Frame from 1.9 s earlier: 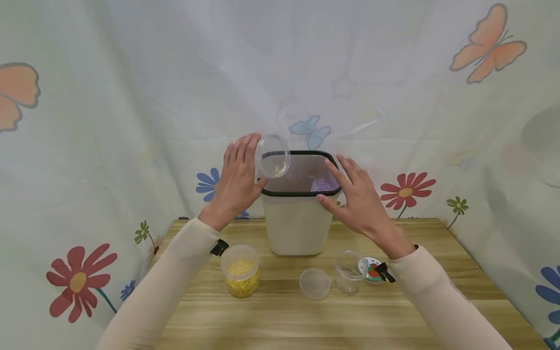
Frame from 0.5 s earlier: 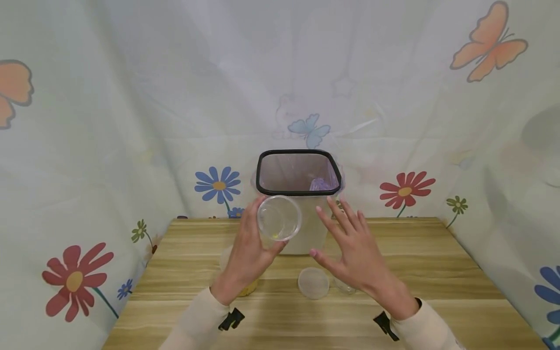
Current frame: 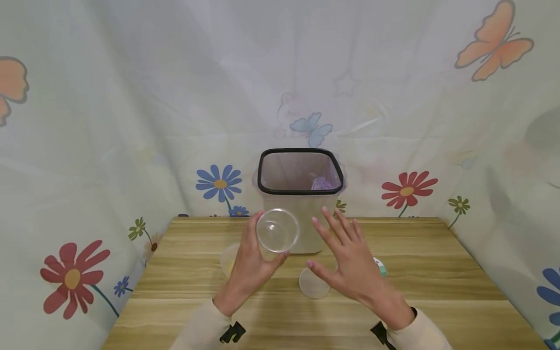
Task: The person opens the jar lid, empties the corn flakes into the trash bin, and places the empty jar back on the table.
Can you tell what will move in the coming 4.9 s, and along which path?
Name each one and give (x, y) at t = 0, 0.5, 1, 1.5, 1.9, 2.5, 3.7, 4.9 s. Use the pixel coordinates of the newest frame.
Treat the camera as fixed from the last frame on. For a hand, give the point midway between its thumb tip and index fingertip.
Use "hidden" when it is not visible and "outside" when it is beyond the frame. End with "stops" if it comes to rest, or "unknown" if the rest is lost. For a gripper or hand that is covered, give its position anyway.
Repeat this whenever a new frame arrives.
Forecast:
empty clear plastic jar: (277, 232) (277, 243) (277, 254) (281, 261) (284, 265) stops
left hand: (280, 230) (282, 243) (282, 251) (285, 257) (286, 261) (286, 262) (293, 258) (292, 257)
right hand: (313, 237) (310, 247) (311, 258) (311, 261) stops

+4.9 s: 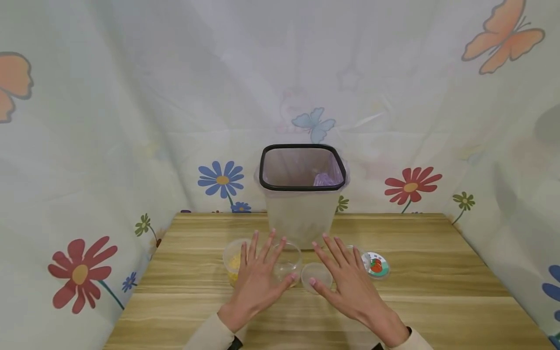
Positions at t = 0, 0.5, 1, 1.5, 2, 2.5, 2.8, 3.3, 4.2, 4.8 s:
clear jar of yellow corn flakes: (235, 266) (235, 266) (235, 266) (235, 266) (244, 264) (245, 264) (244, 264) (245, 254) (267, 239) (285, 236)
large translucent round jar lid: (235, 255) (235, 255) (235, 255) (235, 255) (242, 255) (242, 255) (242, 255) (243, 247) (270, 235) (292, 234)
left hand: (294, 254) (274, 246) (255, 245) (245, 252) (243, 258) (246, 261) (247, 261) (248, 252) (274, 240) (292, 236)
right hand: (315, 259) (313, 259) (314, 259) (315, 260) (314, 260) (315, 260) (315, 259) (318, 247) (318, 232) (307, 229)

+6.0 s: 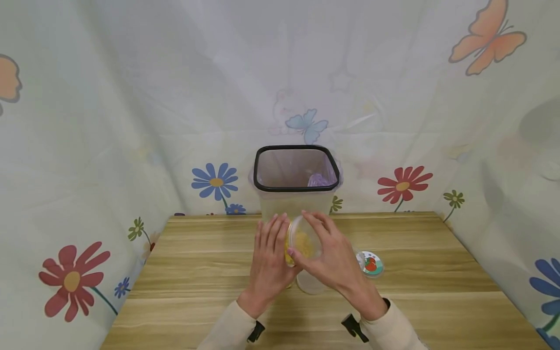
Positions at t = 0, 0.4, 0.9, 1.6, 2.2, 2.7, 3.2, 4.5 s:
right hand: (299, 230) (299, 233) (299, 247) (304, 230) (303, 230) (301, 242) (301, 250) (299, 235)

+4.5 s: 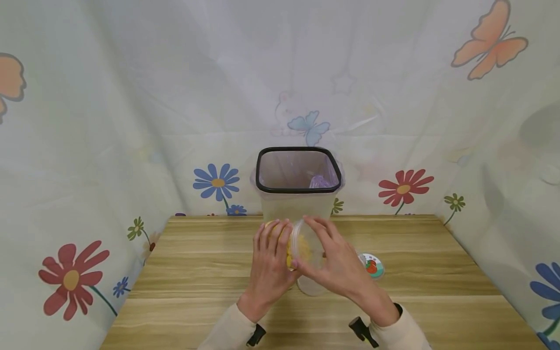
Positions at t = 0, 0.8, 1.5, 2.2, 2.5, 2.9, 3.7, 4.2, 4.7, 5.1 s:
clear jar of yellow corn flakes: (291, 247) (289, 248) (288, 250) (287, 249) (283, 247) (275, 247) (250, 254) (230, 257) (212, 259) (201, 261)
large translucent round jar lid: (307, 243) (304, 246) (304, 247) (301, 248) (310, 245) (318, 246) (301, 265) (278, 282) (259, 291) (250, 295)
left hand: (304, 241) (302, 246) (300, 244) (298, 243) (295, 243) (283, 242) (257, 251) (238, 255) (220, 256) (211, 258)
right hand: (301, 237) (302, 251) (297, 236) (298, 242) (303, 242) (310, 242) (293, 260) (271, 279) (253, 289) (245, 297)

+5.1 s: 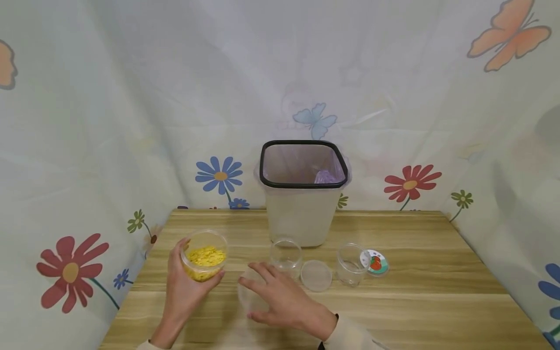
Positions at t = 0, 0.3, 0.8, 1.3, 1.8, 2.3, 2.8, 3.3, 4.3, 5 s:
clear jar of yellow corn flakes: (204, 257) (200, 257) (199, 258) (200, 258) (201, 259) (201, 259) (202, 257) (208, 251) (234, 224) (250, 201)
left hand: (214, 253) (210, 253) (208, 253) (208, 253) (208, 254) (208, 255) (209, 253) (216, 247) (242, 222) (255, 200)
right hand: (249, 293) (243, 296) (242, 295) (244, 294) (249, 286) (246, 282) (250, 279) (263, 268) (301, 232) (319, 192)

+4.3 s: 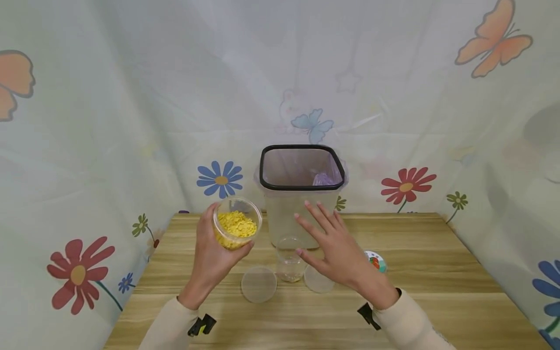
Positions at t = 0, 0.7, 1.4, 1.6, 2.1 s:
clear jar of yellow corn flakes: (235, 225) (250, 202) (260, 173) (261, 168) (260, 157)
left hand: (243, 223) (256, 200) (264, 174) (264, 168) (264, 157)
right hand: (300, 231) (317, 193) (332, 165) (334, 159) (334, 157)

